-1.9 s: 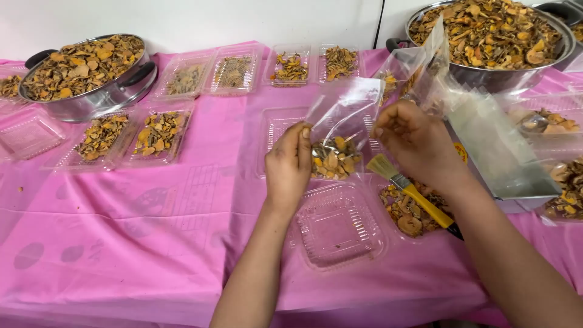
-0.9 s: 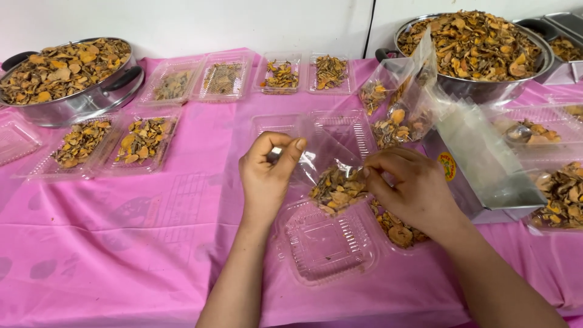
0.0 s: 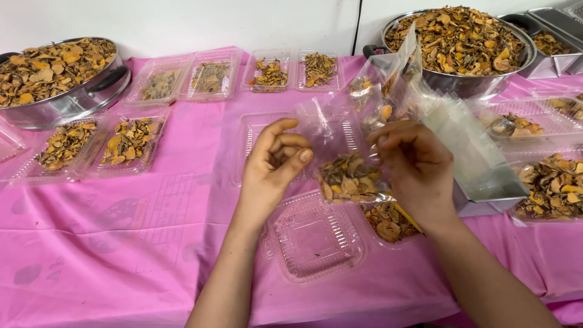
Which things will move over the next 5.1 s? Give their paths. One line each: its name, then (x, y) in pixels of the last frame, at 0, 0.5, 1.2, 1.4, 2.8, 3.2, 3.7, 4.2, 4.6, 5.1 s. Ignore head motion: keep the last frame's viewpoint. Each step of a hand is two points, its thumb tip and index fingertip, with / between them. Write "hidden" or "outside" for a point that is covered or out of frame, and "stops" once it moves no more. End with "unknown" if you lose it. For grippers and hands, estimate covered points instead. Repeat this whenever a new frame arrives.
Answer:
small clear plastic bag of dried slices: (346, 159) (340, 146) (332, 157) (337, 158) (434, 141) (424, 157) (416, 154) (417, 159) (411, 162) (428, 158)
yellow-handled brush: (407, 217) (407, 217) (407, 217) (407, 217) (407, 217) (407, 217) (407, 217) (407, 217) (407, 217) (350, 199)
rounded clear clamshell box with dried slices: (355, 228) (355, 228) (355, 228) (355, 228) (351, 220) (335, 219) (326, 230) (336, 228) (337, 228) (323, 216)
left hand: (308, 154)/(295, 124) (293, 146)/(302, 147) (302, 148)/(304, 138) (305, 148)/(305, 143) (299, 202)/(311, 197) (277, 202)/(300, 191) (273, 207)/(292, 196) (284, 196)/(294, 194) (288, 196)/(288, 193) (272, 190)/(270, 189)
right hand: (379, 139)/(382, 151) (379, 138)/(369, 130) (367, 141)/(365, 135) (375, 137)/(371, 135) (457, 129)/(450, 131) (442, 141)/(435, 127) (444, 136)/(431, 128) (439, 142)/(434, 133) (424, 116)/(420, 122) (361, 209)/(376, 208)

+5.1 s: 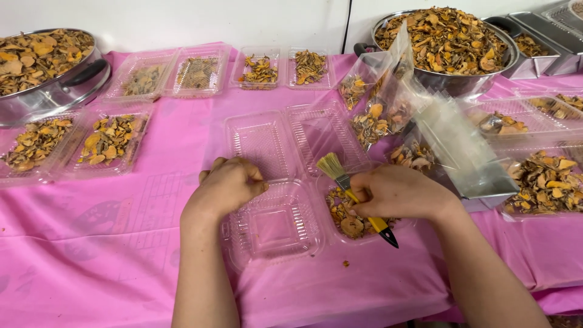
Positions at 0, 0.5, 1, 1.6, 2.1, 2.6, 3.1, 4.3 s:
yellow-handled brush: (357, 200) (359, 144) (342, 161) (370, 127) (372, 120) (388, 116) (380, 115) (376, 105)
empty rectangular clear clamshell box: (291, 145) (291, 145) (291, 145) (291, 145) (291, 145) (285, 137) (294, 105) (169, 46)
rounded clear clamshell box with dried slices: (319, 217) (305, 208) (312, 212) stops
left hand: (265, 190)/(262, 190) (254, 182)/(250, 180) (230, 166)/(205, 148) (216, 157)/(201, 137) (313, 188)/(304, 174) (268, 155)/(258, 157) (292, 136)/(275, 136) (215, 86)/(198, 81)
right hand: (356, 209)/(371, 207) (363, 161)/(369, 158) (342, 169)/(343, 161) (364, 142)/(355, 135) (374, 147)/(352, 126) (359, 138)/(372, 120) (355, 140)/(360, 125) (356, 144)/(356, 131)

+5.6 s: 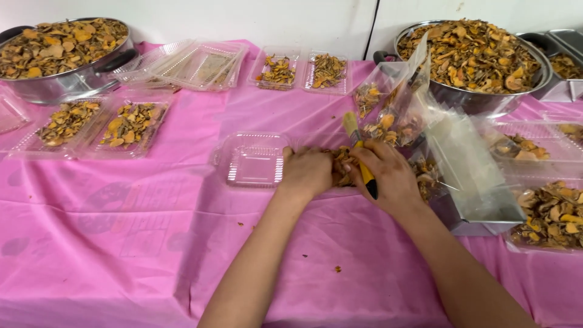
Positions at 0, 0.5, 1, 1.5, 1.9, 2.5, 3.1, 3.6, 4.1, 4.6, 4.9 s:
yellow-handled brush: (361, 155) (361, 171) (366, 172) (383, 167) (369, 178) (374, 171) (372, 170) (362, 182) (364, 169) (363, 172) (367, 169)
rounded clear clamshell box with dried slices: (299, 164) (288, 170) stops
small orange dried slice: hidden hidden hidden (319, 143) (313, 146) (247, 171) stops
thin dried root strip: hidden hidden hidden hidden hidden hidden hidden (323, 142) (313, 146) (281, 159) (260, 168)
left hand: (334, 173)/(330, 168) (328, 166)/(328, 165) (321, 148)/(324, 147) (320, 147)/(325, 142) (322, 149)/(328, 148) (303, 169)/(303, 162) (320, 173)/(322, 172) (318, 151)/(325, 148) (312, 146)/(316, 143) (264, 134)/(269, 125) (313, 189)/(319, 176)
right hand: (354, 170)/(349, 153) (349, 174)/(347, 170) (358, 170)/(356, 165) (385, 163)/(380, 159) (361, 169)/(362, 167) (363, 164)/(363, 162) (364, 162)/(365, 158) (349, 172)/(349, 173) (352, 172)/(349, 170) (353, 169)/(351, 161) (356, 165)/(356, 158)

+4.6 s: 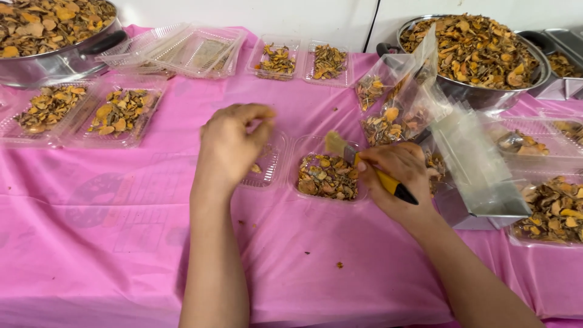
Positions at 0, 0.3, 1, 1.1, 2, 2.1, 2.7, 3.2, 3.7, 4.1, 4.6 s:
yellow-handled brush: (369, 167) (375, 163) (379, 159) (380, 158) (365, 176) (375, 173) (371, 169) (366, 180) (377, 176) (370, 176) (367, 176)
thin dried root strip: (282, 151) (261, 159) (261, 159) (261, 159) (261, 159) (261, 159) hidden hidden hidden hidden hidden
left hand: (267, 124)/(273, 115) (333, 182)/(337, 169) (336, 169)/(331, 154) (326, 174)/(321, 160) (316, 140)/(323, 129) (312, 142)/(320, 133) (314, 180)/(313, 174) (321, 158)/(324, 151) (313, 151)/(320, 143) (307, 145)/(310, 131) (291, 156)/(291, 150)
right hand: (359, 163)/(358, 156) (363, 159)/(363, 152) (369, 154)/(370, 146) (370, 155)/(369, 147) (351, 171)/(355, 166) (365, 167)/(366, 164) (360, 163)/(360, 158) (353, 176)/(356, 173) (366, 168)/(365, 166) (362, 175)/(362, 168) (355, 171)/(357, 167)

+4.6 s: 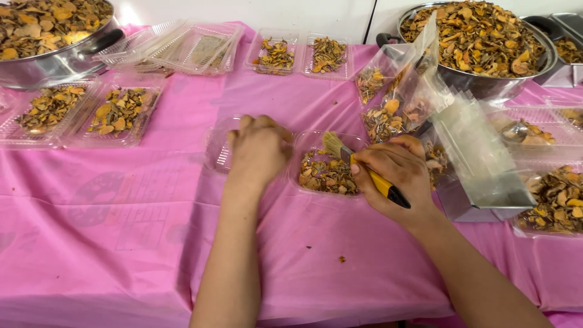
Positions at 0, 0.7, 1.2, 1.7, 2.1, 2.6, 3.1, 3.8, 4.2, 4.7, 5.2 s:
yellow-handled brush: (364, 169) (365, 160) (372, 168) (380, 167) (378, 168) (373, 165) (348, 179) (362, 169) (371, 161) (362, 174) (360, 180)
rounded clear clamshell box with dried slices: (290, 159) (290, 159) (290, 159) (290, 159) (290, 159) (290, 159) (290, 159) (284, 171) (285, 170) (285, 170) (280, 172)
large round dried slice: hidden (324, 158) (318, 147) (323, 142) (323, 145) (309, 145) (294, 144) (234, 172) stops
left hand: (289, 151)/(289, 145) (317, 152)/(324, 147) (309, 143)/(317, 134) (324, 140)/(334, 129) (330, 158)/(342, 129) (313, 146)/(318, 112) (273, 101)/(306, 102) (304, 164)/(303, 166) (317, 149)/(323, 144) (299, 132)/(304, 127) (290, 164)/(273, 143)
right hand: (353, 164)/(355, 160) (355, 158)/(354, 150) (361, 163)/(361, 160) (371, 158)/(368, 154) (366, 159)/(367, 159) (366, 164)/(366, 156) (336, 177)/(337, 174) (348, 164)/(351, 159) (365, 159)/(366, 149) (350, 169)/(351, 165) (348, 173)/(349, 175)

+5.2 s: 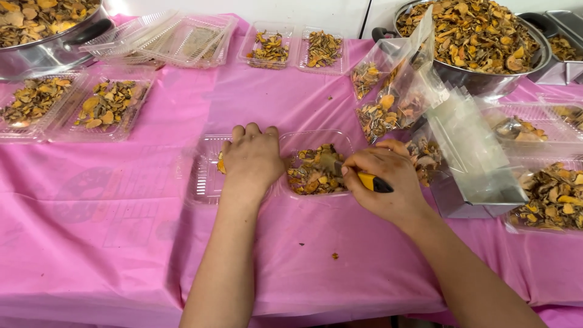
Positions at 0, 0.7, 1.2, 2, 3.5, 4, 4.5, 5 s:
yellow-handled brush: (357, 176) (363, 169) (362, 168) (357, 177) (350, 174) (370, 162) (359, 169) (364, 165)
left hand: (287, 159)/(270, 138) (310, 145)/(313, 151) (278, 118)/(282, 113) (308, 136)/(313, 128) (302, 141)/(301, 143) (300, 144)/(298, 147) (298, 144)/(294, 137) (311, 157)/(309, 157)
right hand: (345, 169)/(346, 171) (352, 164)/(351, 160) (348, 159)/(351, 161) (343, 166)/(345, 169) (336, 173)/(341, 170) (359, 162)/(360, 154) (345, 161)/(347, 159) (351, 158)/(353, 156)

